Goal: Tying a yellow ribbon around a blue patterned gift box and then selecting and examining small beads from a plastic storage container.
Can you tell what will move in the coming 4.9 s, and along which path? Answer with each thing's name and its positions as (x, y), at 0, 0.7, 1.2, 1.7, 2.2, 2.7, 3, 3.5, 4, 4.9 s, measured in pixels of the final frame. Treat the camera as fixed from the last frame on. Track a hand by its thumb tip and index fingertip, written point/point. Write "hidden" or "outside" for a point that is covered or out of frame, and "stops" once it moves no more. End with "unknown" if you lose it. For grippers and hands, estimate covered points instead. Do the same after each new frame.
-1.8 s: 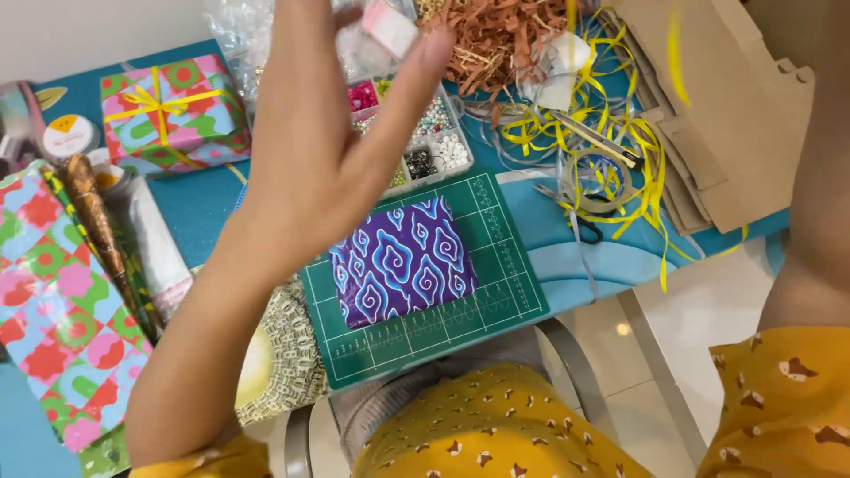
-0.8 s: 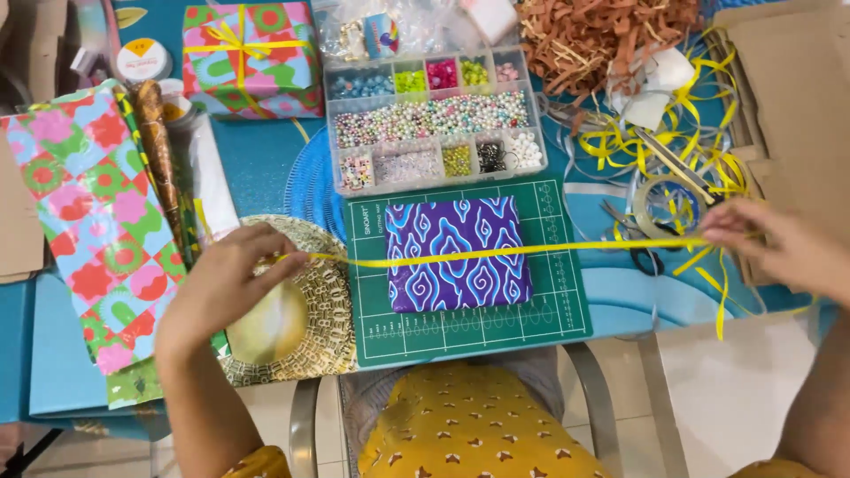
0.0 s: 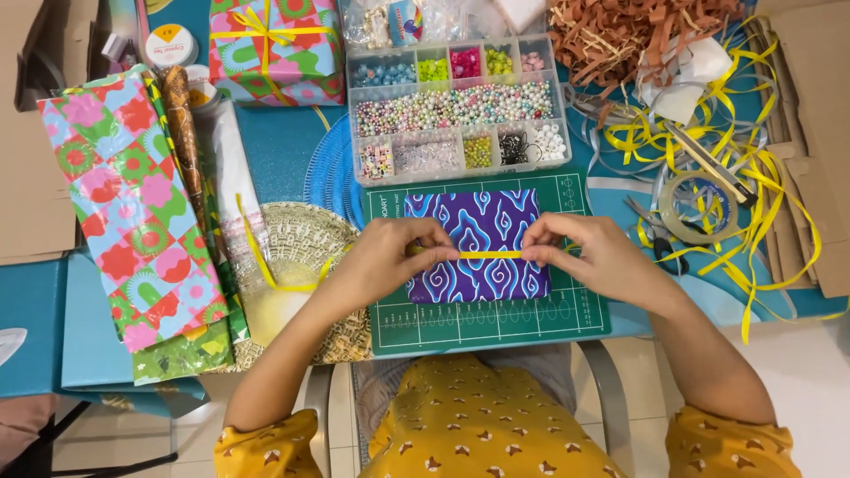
blue and purple patterned gift box: (477, 247) (477, 247) (477, 247) (477, 248) (497, 249) (477, 275) stops
length of yellow ribbon: (486, 255) (474, 242) (476, 246) (476, 246) (312, 258) (323, 267) (387, 260) (419, 214) (445, 195) (449, 203)
left hand: (455, 256)/(452, 256) (394, 249)/(395, 254) (405, 254)/(405, 255) (412, 255)/(408, 250) (412, 257)/(411, 260) (395, 268)/(403, 269) (378, 261)/(361, 256) (401, 213)/(438, 211) (454, 164)/(418, 104) (470, 156)/(421, 73)
right hand: (526, 255)/(524, 253) (552, 238)/(549, 232) (549, 244)/(543, 229) (545, 250)/(534, 219) (567, 256)/(549, 228) (554, 262)/(541, 255) (564, 255)/(578, 247) (580, 209)/(554, 227) (499, 226)/(472, 191) (427, 266)/(413, 218)

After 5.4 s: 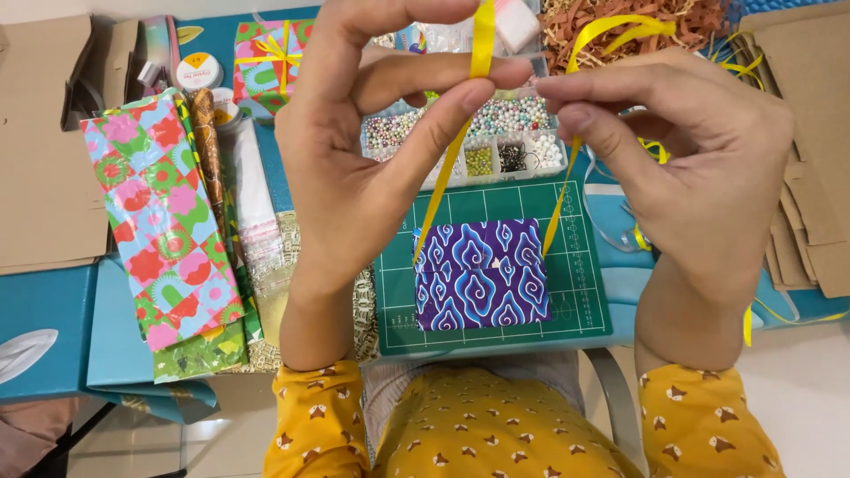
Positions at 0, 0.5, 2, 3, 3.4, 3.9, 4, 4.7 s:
length of yellow ribbon: (445, 179) (450, 170) (455, 197) (611, 47) (516, 203) (491, 221) (505, 209) (489, 272)
left hand: (488, 83)/(444, 27) (493, 75)/outside (543, 63)/outside (553, 112)/(507, 14) (567, 131)/(541, 43) (471, 200)/(432, 205) (482, 258)/(440, 260) (515, 396)/(480, 374)
right hand: (559, 99)/(555, 81) (525, 114)/(586, 82) (592, 67)/(618, 12) (428, 281)/(432, 242) (484, 255)/(485, 229) (521, 190)/(500, 187) (525, 182)/(507, 184) (514, 168)/(526, 138)

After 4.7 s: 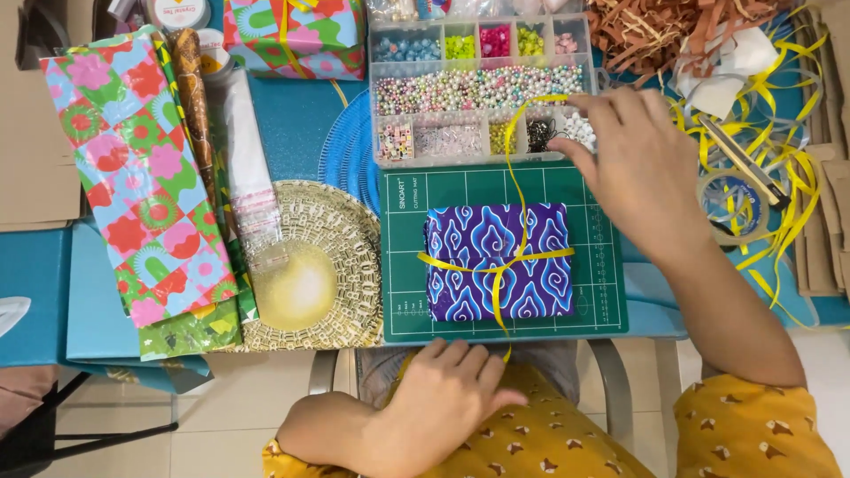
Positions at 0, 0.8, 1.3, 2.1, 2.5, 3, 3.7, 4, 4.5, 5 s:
blue and purple patterned gift box: (499, 262) (496, 264) (485, 267) (478, 259) (479, 260) (479, 261) (511, 263) (504, 256) stops
length of yellow ribbon: (506, 264) (513, 247) (500, 268) (487, 263) (490, 264) (483, 266) (515, 260) (509, 255) (513, 255) (522, 260)
left hand: (525, 397)/(488, 370) (497, 314)/(497, 318) (451, 305)/(434, 297) (423, 289)/(429, 315) (424, 284)/(428, 309) (423, 274)/(421, 286) (445, 267)/(442, 271) (442, 272)/(445, 269) (437, 269)/(437, 266) (522, 258)/(531, 251)
right hand: (543, 149)/(559, 114) (525, 220)/(525, 222) (537, 243)/(542, 246) (545, 232)/(550, 237) (533, 240)/(537, 245) (530, 257)/(529, 250) (577, 257)/(577, 264) (566, 257)/(561, 258) (580, 265)/(577, 255) (554, 264)/(539, 261)

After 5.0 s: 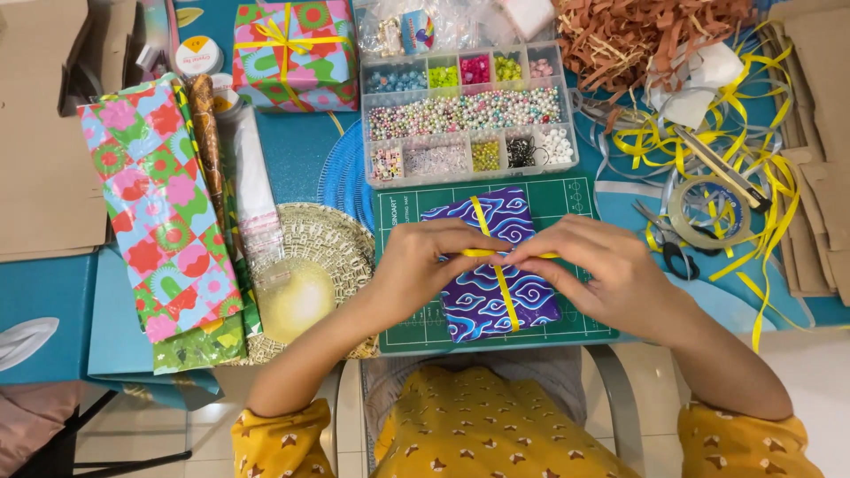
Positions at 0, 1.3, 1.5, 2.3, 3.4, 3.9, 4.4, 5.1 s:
left hand: (496, 257)/(503, 250) (515, 266)/(524, 253) (493, 242)/(506, 215) (493, 241)/(494, 255) (456, 268)/(453, 264) (458, 249)/(451, 249) (452, 252)/(450, 252) (464, 254)/(460, 246)
right hand: (525, 262)/(510, 258) (501, 267)/(495, 255) (499, 259)/(486, 251) (507, 270)/(494, 256) (545, 239)/(529, 246) (537, 273)/(520, 280) (530, 274)/(510, 267) (520, 276)/(501, 267)

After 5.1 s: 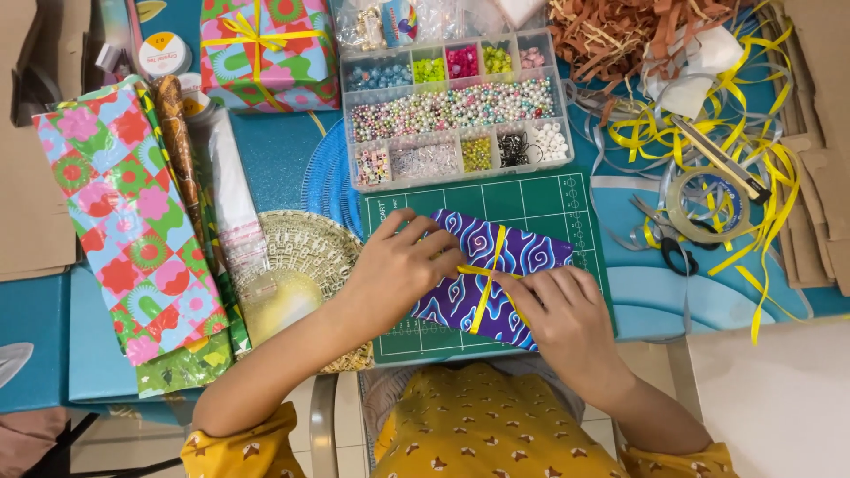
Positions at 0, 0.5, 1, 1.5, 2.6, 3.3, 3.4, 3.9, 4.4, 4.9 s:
left hand: (460, 264)/(455, 256) (458, 288)/(451, 281) (494, 291)/(491, 276) (486, 278)/(483, 274) (488, 280)/(483, 276) (493, 273)/(487, 271) (494, 274)/(487, 272) (495, 275)/(487, 272) (490, 268)/(494, 270) (490, 269)/(494, 270)
right hand: (518, 286)/(498, 277) (521, 289)/(496, 277) (524, 285)/(500, 278) (529, 280)/(502, 277) (527, 273)/(523, 263) (539, 271)/(544, 267) (540, 274)/(543, 270) (521, 285)/(516, 292) (519, 261)/(508, 261) (532, 262)/(522, 249)

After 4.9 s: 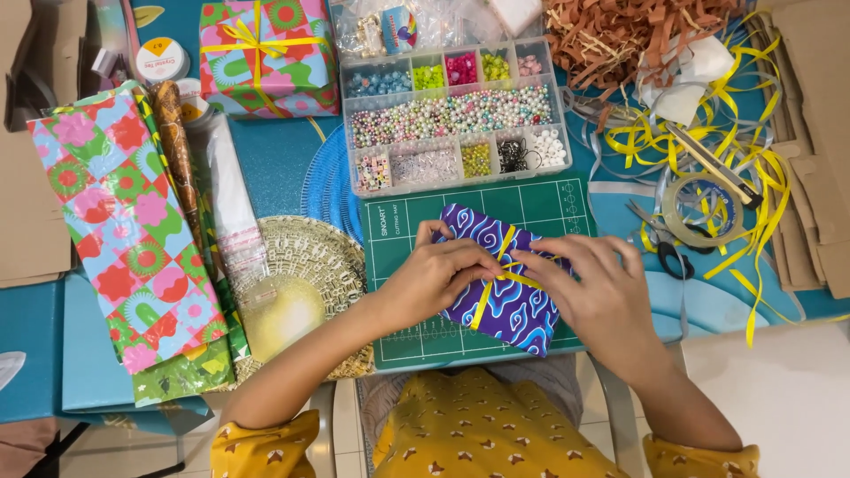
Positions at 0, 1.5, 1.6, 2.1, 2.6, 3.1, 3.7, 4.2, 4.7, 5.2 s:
left hand: (494, 273)/(498, 275) (493, 276)/(499, 275) (492, 274)/(496, 274) (493, 278)/(473, 256) (493, 271)/(476, 252) (493, 272)/(483, 248) (490, 276)/(481, 250) (491, 273)/(483, 250) (496, 284)/(484, 256) (494, 250)/(494, 242)
right hand: (535, 267)/(526, 253) (511, 267)/(505, 257) (512, 268)/(504, 256) (509, 263)/(501, 257) (505, 279)/(499, 266) (515, 269)/(499, 273) (507, 264)/(495, 263) (516, 272)/(502, 271) (510, 280)/(501, 264) (500, 279)/(508, 278)

